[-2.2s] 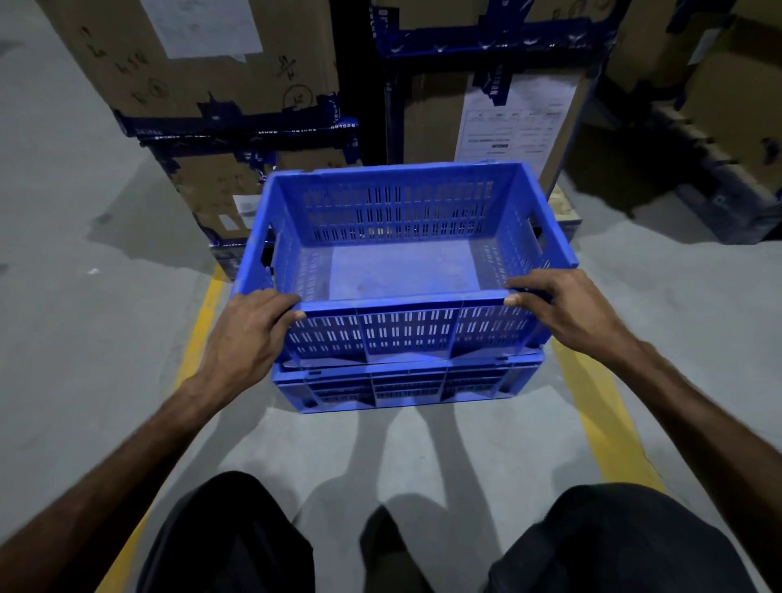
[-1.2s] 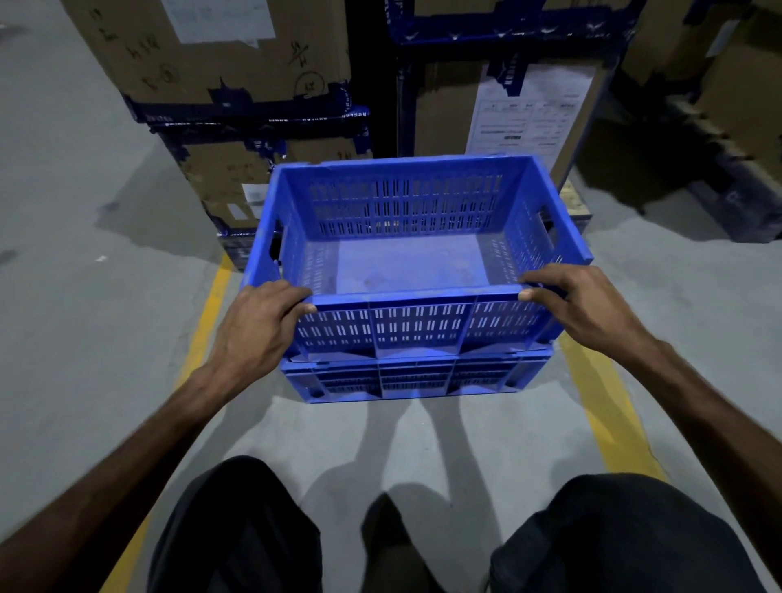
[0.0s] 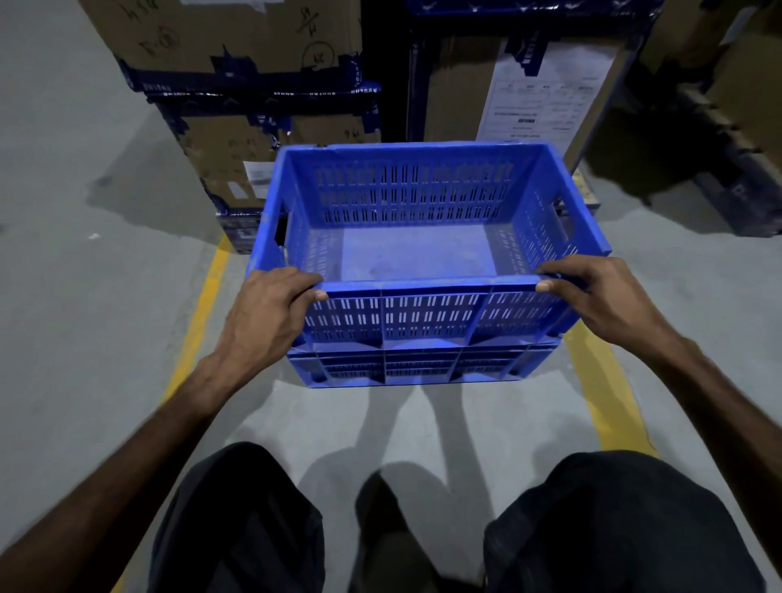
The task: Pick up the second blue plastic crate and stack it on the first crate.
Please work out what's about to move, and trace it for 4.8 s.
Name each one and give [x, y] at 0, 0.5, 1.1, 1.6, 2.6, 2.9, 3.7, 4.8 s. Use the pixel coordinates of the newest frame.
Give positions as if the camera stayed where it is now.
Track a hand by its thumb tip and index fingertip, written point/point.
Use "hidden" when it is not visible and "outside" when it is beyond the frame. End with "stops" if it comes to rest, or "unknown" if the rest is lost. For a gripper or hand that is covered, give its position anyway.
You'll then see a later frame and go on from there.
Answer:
blue plastic crate with solid bottom: [423, 245] [421, 243] [423, 244] [428, 242] [422, 216] [425, 205] [428, 203] [435, 165]
left hand: [321, 287]/[317, 287] [320, 286]/[318, 286] [322, 285]/[318, 285] [277, 233]/[279, 226] [287, 238]/[279, 237] [291, 230]/[283, 232] [300, 235]/[282, 234] [311, 164]/[276, 165]
right hand: [543, 280]/[537, 271] [542, 280]/[537, 269] [542, 282]/[538, 270] [574, 218]/[574, 218] [556, 225]/[569, 238] [557, 222]/[566, 234] [556, 221]/[566, 236] [555, 189]/[570, 179]

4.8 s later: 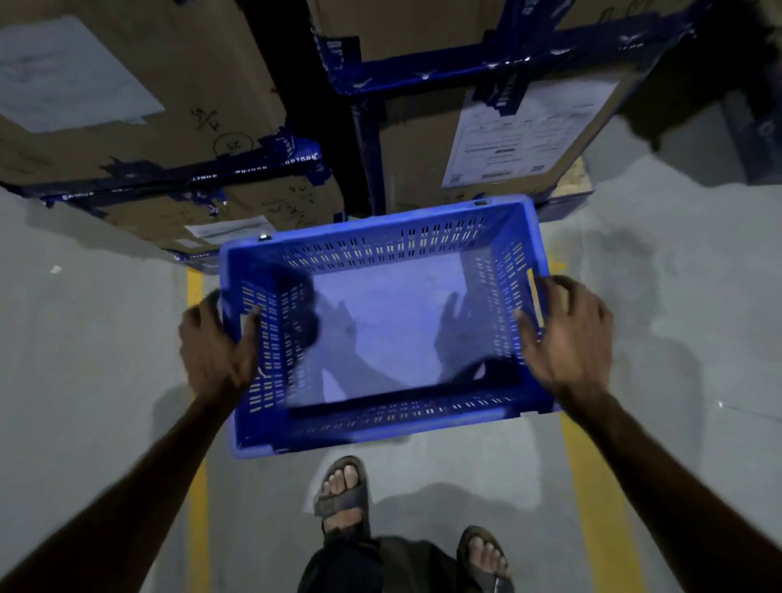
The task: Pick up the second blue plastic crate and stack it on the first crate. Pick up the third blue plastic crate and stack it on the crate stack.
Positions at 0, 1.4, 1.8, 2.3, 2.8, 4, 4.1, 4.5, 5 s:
blue plastic crate with solid bottom: [391, 325] [405, 339] [402, 339] [397, 331] [404, 309] stops
left hand: [260, 309]/[224, 296] [392, 233]/[374, 224] [391, 230]/[373, 224] [378, 224]/[360, 187] [245, 517]/[231, 466] unknown
right hand: [521, 313]/[540, 286] [380, 445]/[384, 413] [378, 445]/[383, 411] [367, 461]/[375, 395] [493, 524]/[520, 467] unknown

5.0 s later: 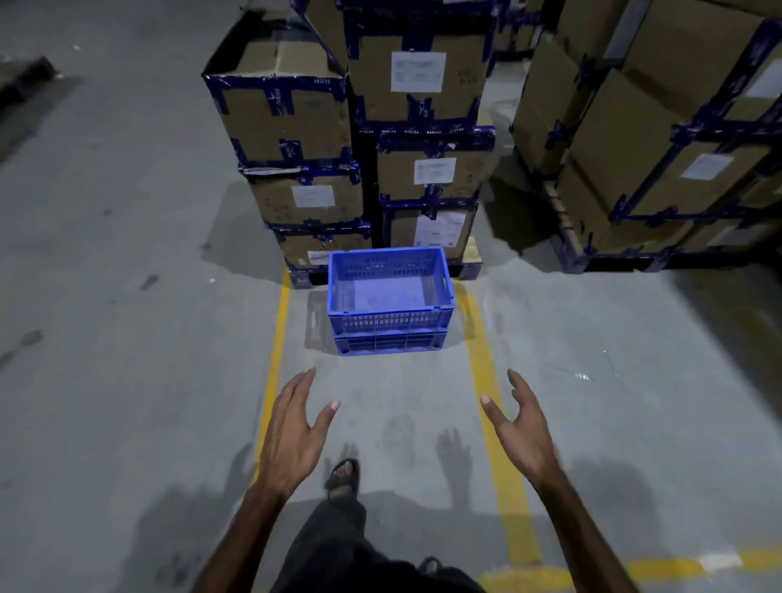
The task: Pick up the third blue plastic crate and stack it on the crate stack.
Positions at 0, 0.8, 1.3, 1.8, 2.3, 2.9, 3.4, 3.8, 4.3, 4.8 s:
left hand: [333, 402]/[310, 370] [362, 543]/[351, 485] outside unknown
right hand: [484, 397]/[510, 370] outside outside unknown

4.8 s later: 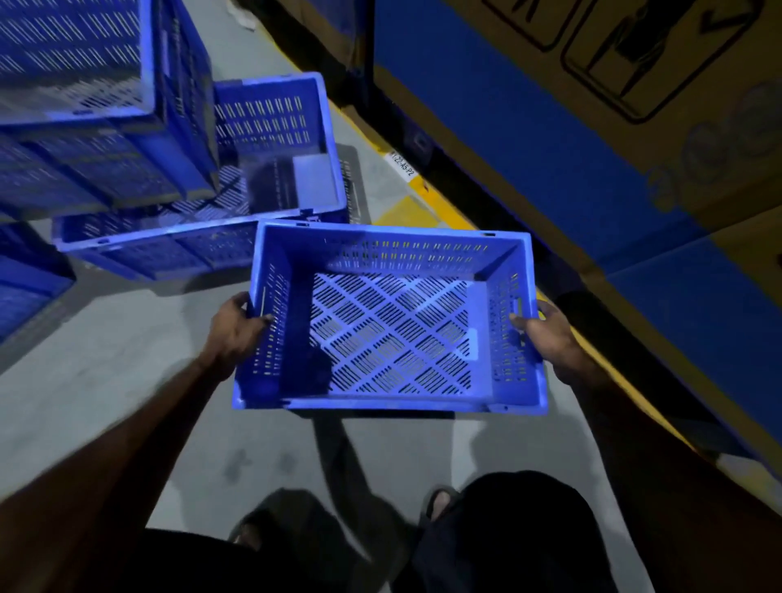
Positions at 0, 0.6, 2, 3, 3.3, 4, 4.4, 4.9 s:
blue plastic crate with lattice bottom: [391, 320] [281, 332] hidden hidden hidden hidden hidden hidden
left hand: [270, 323]/[265, 309] outside unknown
right hand: [510, 320]/[514, 315] outside/[758, 218] unknown

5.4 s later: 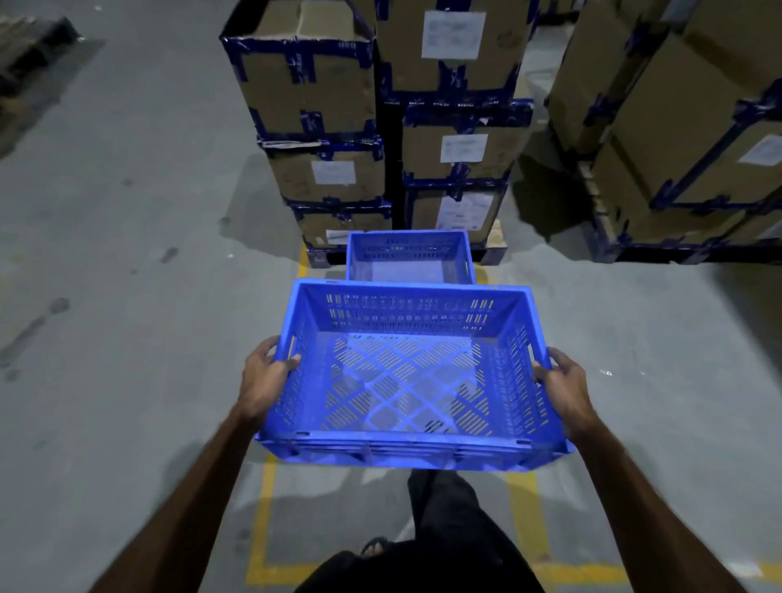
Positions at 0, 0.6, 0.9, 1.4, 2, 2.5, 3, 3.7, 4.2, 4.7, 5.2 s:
blue plastic crate with lattice bottom: [412, 373] [427, 273] [420, 269] [402, 238] [406, 232] [406, 231] [406, 238] [410, 250] stops
left hand: [297, 361]/[293, 343] [341, 264]/[339, 250] [340, 259]/[328, 251] [341, 223]/[334, 218] [347, 220]/[340, 210] [362, 242]/[349, 230] [341, 274]/[321, 265] [345, 290]/[334, 279] [349, 296]/[337, 277] [336, 279]/[334, 278] [337, 287]/[335, 287]
right hand: [530, 370]/[527, 359] [519, 257]/[517, 245] [500, 252]/[497, 243] [469, 238]/[468, 227] [465, 238]/[470, 228] [457, 248]/[468, 239] [470, 283]/[480, 281] [454, 296]/[457, 291] [461, 299]/[463, 295] [465, 296]/[465, 294] [471, 294]/[471, 293]

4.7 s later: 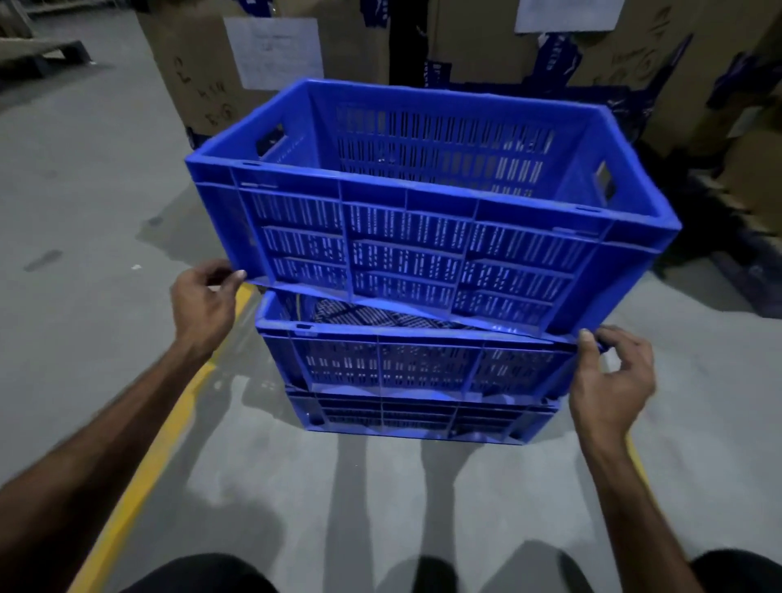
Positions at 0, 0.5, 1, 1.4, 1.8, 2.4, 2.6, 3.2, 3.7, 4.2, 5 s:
blue plastic crate with lattice bottom: [428, 208] [430, 211] [452, 217] [453, 218] [451, 218] [429, 214] [429, 214] [445, 216] [447, 217] [447, 217] [439, 219]
left hand: [243, 273]/[241, 273] [238, 289]/[235, 291] [255, 308]/[254, 309] [252, 313]/[256, 317] [257, 315]/[259, 316] stops
right hand: [587, 336]/[585, 329] [598, 331]/[596, 329] [616, 322]/[614, 322] [620, 328]/[616, 328] [626, 337]/[624, 336] [615, 336]/[601, 320] [613, 334]/[595, 323] [620, 340]/[608, 329] [617, 338]/[612, 330] stops

